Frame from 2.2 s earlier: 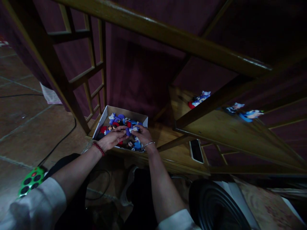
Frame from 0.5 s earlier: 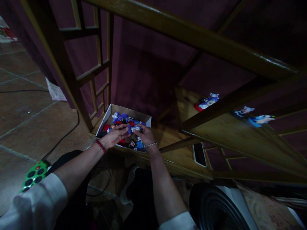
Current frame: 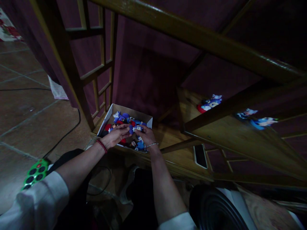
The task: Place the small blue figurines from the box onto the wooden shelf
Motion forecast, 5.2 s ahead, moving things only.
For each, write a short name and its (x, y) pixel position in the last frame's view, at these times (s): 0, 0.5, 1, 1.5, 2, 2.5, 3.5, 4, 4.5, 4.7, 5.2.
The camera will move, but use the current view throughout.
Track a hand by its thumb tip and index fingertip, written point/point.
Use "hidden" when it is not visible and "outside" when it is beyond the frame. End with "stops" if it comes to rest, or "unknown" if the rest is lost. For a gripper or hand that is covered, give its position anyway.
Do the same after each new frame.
left hand: (130, 129)/(131, 126) (130, 129)/(130, 126) (130, 128)/(130, 127) (129, 128)/(129, 128) (129, 129)/(129, 130) (129, 131)/(128, 134) (129, 133)/(127, 134) (129, 131)/(129, 130) (129, 130)/(129, 129) stops
right hand: (134, 130)/(135, 127) (134, 130)/(136, 127) (134, 131)/(135, 127) (134, 131)/(135, 126) (133, 132)/(134, 128) (133, 134)/(132, 130) (132, 135)/(130, 131) (133, 132)/(133, 128) (134, 130)/(135, 127) stops

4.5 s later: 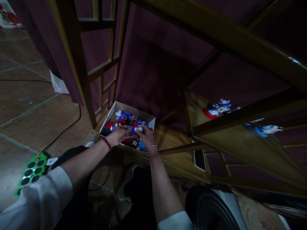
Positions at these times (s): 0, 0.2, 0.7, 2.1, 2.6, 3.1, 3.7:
left hand: (132, 130)/(132, 128) (133, 129)/(133, 126) (133, 129)/(132, 127) (133, 134)/(134, 132) (131, 137)/(135, 136) (130, 136)/(133, 138) (127, 136)/(129, 140)
right hand: (137, 130)/(138, 126) (137, 129)/(138, 126) (137, 129)/(138, 126) (136, 133)/(136, 130) (135, 135)/(135, 131) (134, 135)/(134, 131) (134, 135)/(132, 131)

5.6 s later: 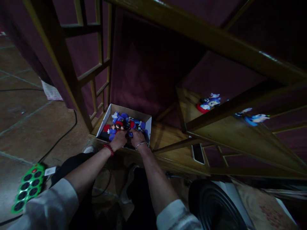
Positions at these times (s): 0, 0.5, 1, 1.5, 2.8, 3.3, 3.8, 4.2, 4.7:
white and blue figurine with purple base: (131, 134) (132, 132) (131, 131) (131, 130) (132, 131) (134, 135) (144, 144) (150, 152) (171, 162)
right hand: (132, 137)/(129, 133) (133, 135)/(131, 131) (132, 134)/(130, 128) (132, 133)/(131, 128) (131, 135)/(132, 129) (133, 140)/(132, 135) (142, 148)/(140, 145) (147, 158)/(147, 149) (167, 170)/(170, 159)

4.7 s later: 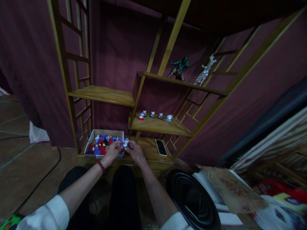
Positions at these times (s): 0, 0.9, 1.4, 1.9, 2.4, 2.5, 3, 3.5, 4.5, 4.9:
white and blue figurine with purple base: (125, 143) (146, 133) (153, 125) (153, 119) (150, 119) stops
left hand: (124, 147)/(123, 143) (144, 136)/(144, 133) (148, 129)/(151, 126) (150, 127)/(153, 122) (148, 126)/(145, 121) (149, 125)/(146, 120) unknown
right hand: (125, 149)/(126, 143) (145, 138)/(146, 133) (153, 129)/(154, 125) (152, 123)/(154, 119) (150, 121)/(151, 118) stops

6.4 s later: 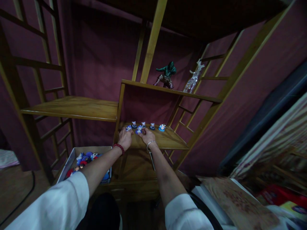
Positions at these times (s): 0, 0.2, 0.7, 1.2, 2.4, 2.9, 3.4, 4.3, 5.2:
white and blue figurine with red base: (129, 128) (129, 130) (122, 146) (96, 167) (99, 161) (98, 165) hidden hidden hidden
left hand: (130, 135)/(133, 134) (130, 136)/(135, 135) (118, 156)/(130, 153) (89, 178)/(102, 172) (98, 167)/(99, 161) (95, 172)/(100, 166) (95, 174)/(100, 166) unknown
right hand: (139, 133)/(141, 130) (142, 131)/(143, 129) (143, 135)/(141, 134) (112, 163)/(109, 162) (98, 159)/(101, 160) (97, 167)/(96, 165) (100, 167)/(97, 165) (100, 166)/(99, 163) (101, 164)/(99, 163)

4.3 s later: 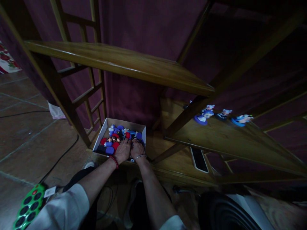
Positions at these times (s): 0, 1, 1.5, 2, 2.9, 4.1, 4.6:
right hand: (132, 146)/(131, 142) (134, 145)/(132, 142) (133, 144)/(131, 142) (132, 142)/(133, 136) stops

